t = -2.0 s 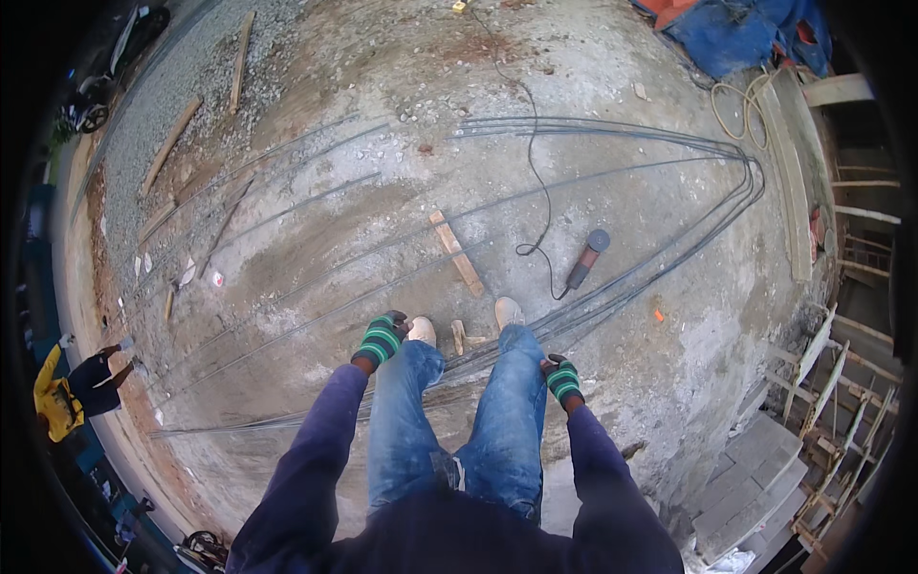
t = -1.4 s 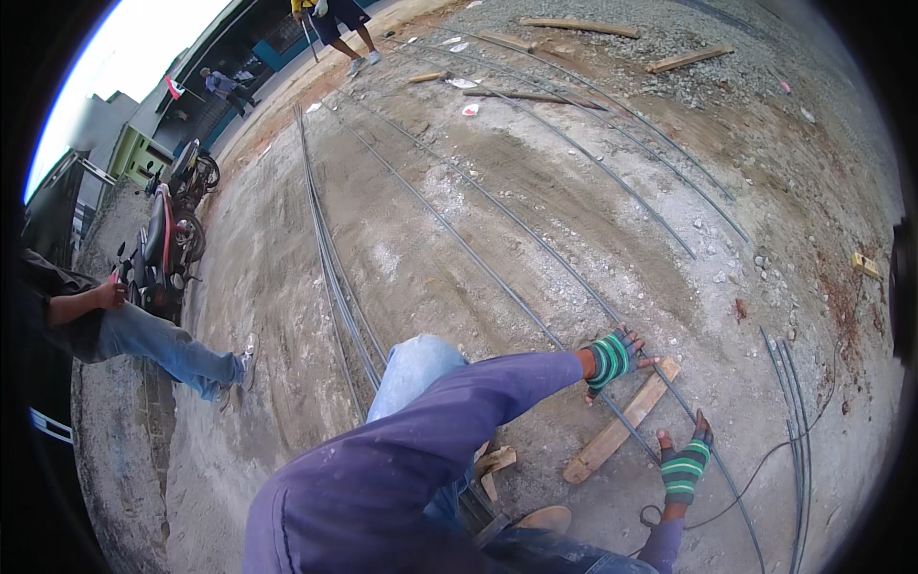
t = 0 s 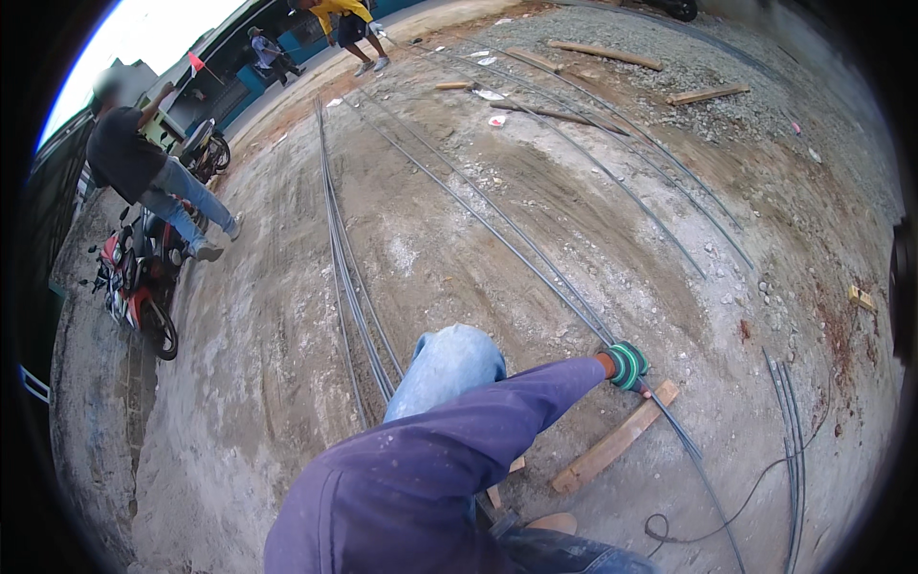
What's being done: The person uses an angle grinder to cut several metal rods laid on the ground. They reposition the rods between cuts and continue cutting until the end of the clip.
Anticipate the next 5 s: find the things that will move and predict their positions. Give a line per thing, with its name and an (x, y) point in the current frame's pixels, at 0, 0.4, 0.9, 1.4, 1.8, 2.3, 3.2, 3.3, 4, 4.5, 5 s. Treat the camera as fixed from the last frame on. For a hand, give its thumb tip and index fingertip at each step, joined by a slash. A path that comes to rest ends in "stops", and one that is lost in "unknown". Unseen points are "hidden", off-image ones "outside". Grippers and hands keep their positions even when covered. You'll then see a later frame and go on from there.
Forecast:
red angle grinder: hidden hidden hidden (720, 535) (713, 520) outside hidden hidden (742, 554) (732, 543) (723, 563)
short wooden plank: (620, 439) (620, 439) (620, 439) (620, 439) (620, 439) (620, 439) (632, 424) (637, 442) stops
shorter steel rod: (502, 243) (499, 244) (481, 240) (635, 392) stops
long steel rod: (519, 234) (517, 237) (500, 228) (652, 363) stops
left hand: (646, 397)/(630, 378) (654, 389)/(633, 377) (656, 390)/(659, 371) (690, 544)/(693, 525) (677, 532)/(688, 504) (668, 494)/(669, 440) (615, 444)/(625, 406) (650, 471)/(663, 440) outside/(719, 558) (719, 565)/(719, 545) outside/(709, 569)
right hand: (651, 465)/(674, 461) (655, 472)/(677, 470) (658, 481)/(680, 480) (666, 540)/(681, 547) (667, 528)/(686, 534) outside unknown

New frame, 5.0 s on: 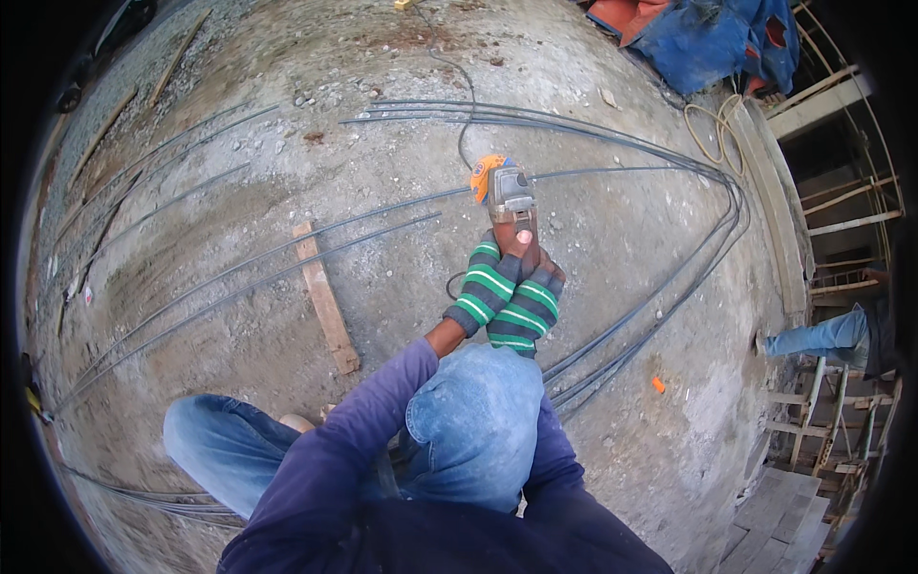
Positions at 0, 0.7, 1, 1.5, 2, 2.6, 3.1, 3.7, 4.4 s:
red angle grinder: (514, 218) (533, 223) (527, 220) (558, 232) (618, 241) (557, 240) (481, 239) (478, 236) (478, 230)
long steel rod: (251, 260) (251, 260) (251, 260) (251, 260) (238, 274) stops
left hand: (526, 234)/(521, 234) (546, 242)/(531, 240) (541, 234)/(525, 239) (466, 249)/(437, 215) (366, 238)/(356, 228) (373, 233)/(361, 236) stops
right hand: (505, 266)/(541, 254) (508, 273)/(545, 259) (507, 273)/(545, 259) (531, 263)/(561, 249) (599, 274)/(596, 274) (553, 281)/(560, 264) (478, 267)/(489, 256) (479, 267)/(488, 252) (482, 263)/(490, 248)

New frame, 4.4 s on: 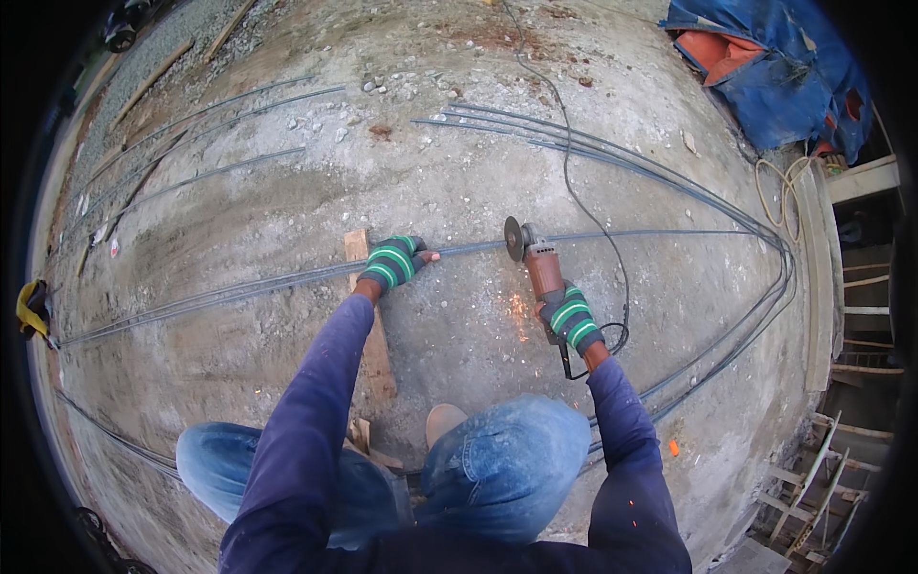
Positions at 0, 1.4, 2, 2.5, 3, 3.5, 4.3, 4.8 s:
shorter steel rod: (273, 286) (263, 286) (269, 280) (270, 254) (261, 234) (205, 134) stops
left hand: (437, 257)/(420, 256) (414, 263)/(415, 255) (412, 247)/(405, 239) (402, 214)/(388, 215) (385, 203)/(370, 192) (399, 260)/(395, 253) stops

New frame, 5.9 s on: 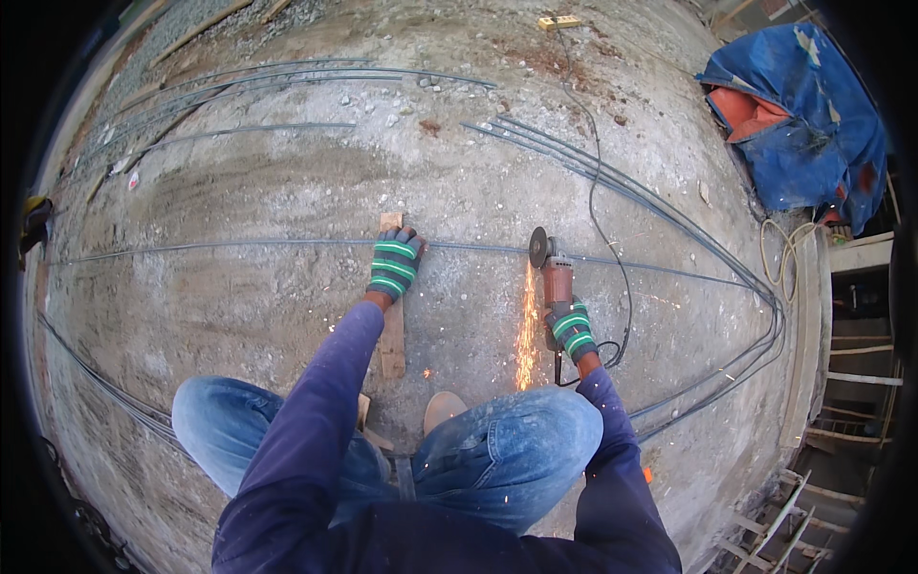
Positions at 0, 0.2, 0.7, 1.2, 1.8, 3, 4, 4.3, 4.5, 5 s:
red angle grinder: (558, 283) (559, 284) (559, 285) (559, 285) (560, 287) (605, 310) (740, 439) (828, 478) hidden (835, 424)
long steel rod: (294, 241) (294, 242) (294, 243) (293, 241) (299, 246) (253, 216) (241, 230) stops
left hand: (423, 248)/(420, 244) (424, 249)/(421, 244) (424, 249)/(420, 244) (424, 247)/(420, 243) (425, 252)/(421, 247) (432, 205)/(432, 202) (258, 560)/(246, 548) outside outside (357, 491)/(365, 496)
right hand: (546, 313)/(557, 300) (547, 314)/(558, 300) (548, 316)/(558, 302) (547, 316)/(556, 305) (548, 319)/(558, 306) (543, 331)/(549, 332) (712, 487)/(702, 475) (793, 516)/(782, 499) unknown

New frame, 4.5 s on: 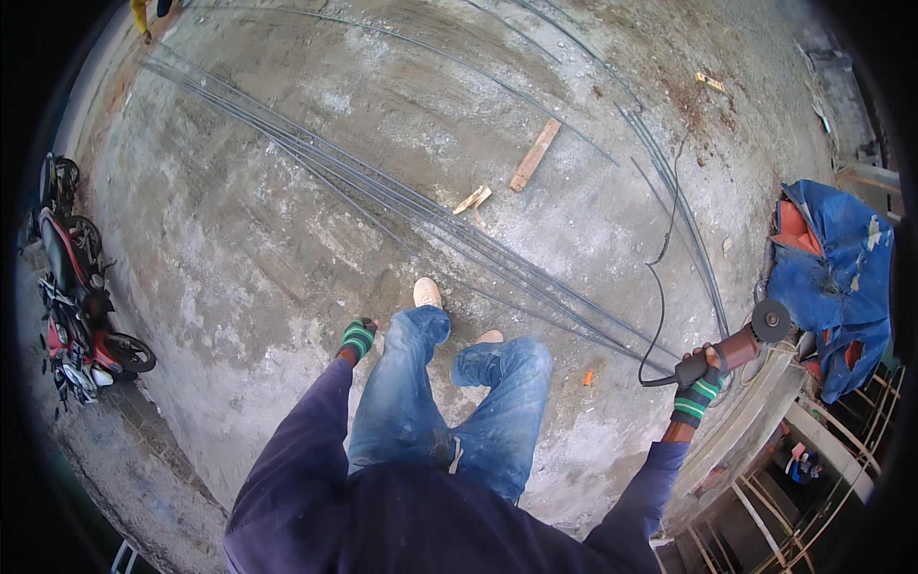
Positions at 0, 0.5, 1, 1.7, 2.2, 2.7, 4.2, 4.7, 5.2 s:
red angle grinder: (734, 350) (716, 328) (671, 292) (695, 328) (723, 314) (726, 248) (702, 403) hidden hidden
bundle of bent steel rods: (445, 230) (445, 230) (441, 229) (468, 185) (481, 160) (465, 173) (497, 180) (494, 171) (501, 170)
left hand: (379, 322)/(370, 319) (429, 250)/(420, 263) (418, 228)/(441, 229) (444, 179)/(473, 172) (477, 135)/(503, 135) (466, 152)/(436, 161) (491, 186)/(495, 180) (494, 195)/(529, 172) (508, 182)/(521, 160)
right hand: (711, 350)/(709, 347) (693, 334)/(696, 322) (654, 295)/(657, 281) (677, 325)/(689, 314) (704, 310)/(720, 296) (706, 247)/(721, 233) (717, 398)/(722, 388) unknown

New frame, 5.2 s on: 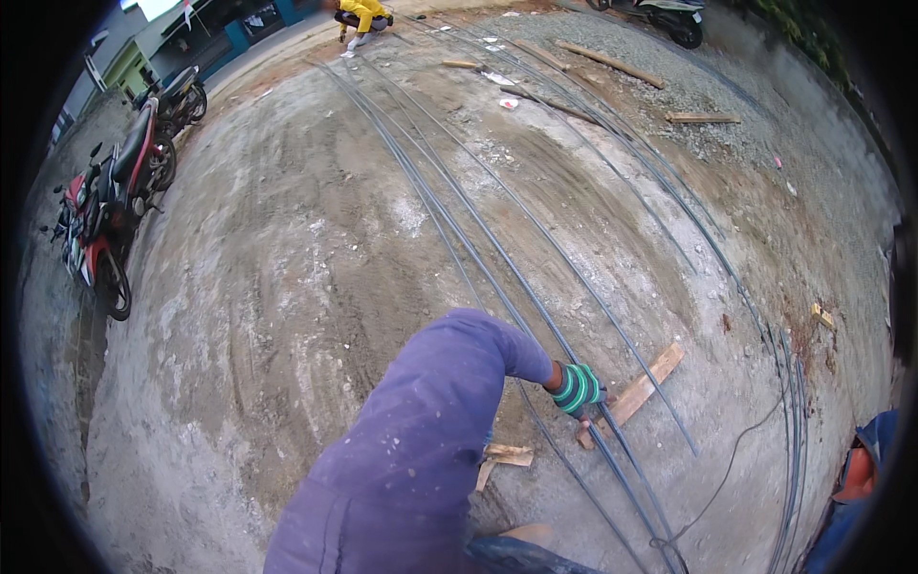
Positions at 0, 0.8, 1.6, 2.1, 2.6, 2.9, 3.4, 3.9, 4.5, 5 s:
red angle grinder: hidden hidden hidden (748, 552) (679, 507) (685, 514) (677, 500) (671, 495) stops
long steel rod: (559, 251) (559, 251) (576, 285) (568, 281) (568, 286) (557, 254) (576, 295) (573, 289) stops
long steel rod: (559, 339) (577, 330) (599, 334) (590, 334) (586, 336) (586, 310) (597, 349) stops
left hand: (577, 428)/(607, 400) (590, 378)/(633, 346) (617, 338)/(617, 335) (614, 338)/(612, 334) (615, 345)/(612, 344) (629, 364)/(632, 357) stops

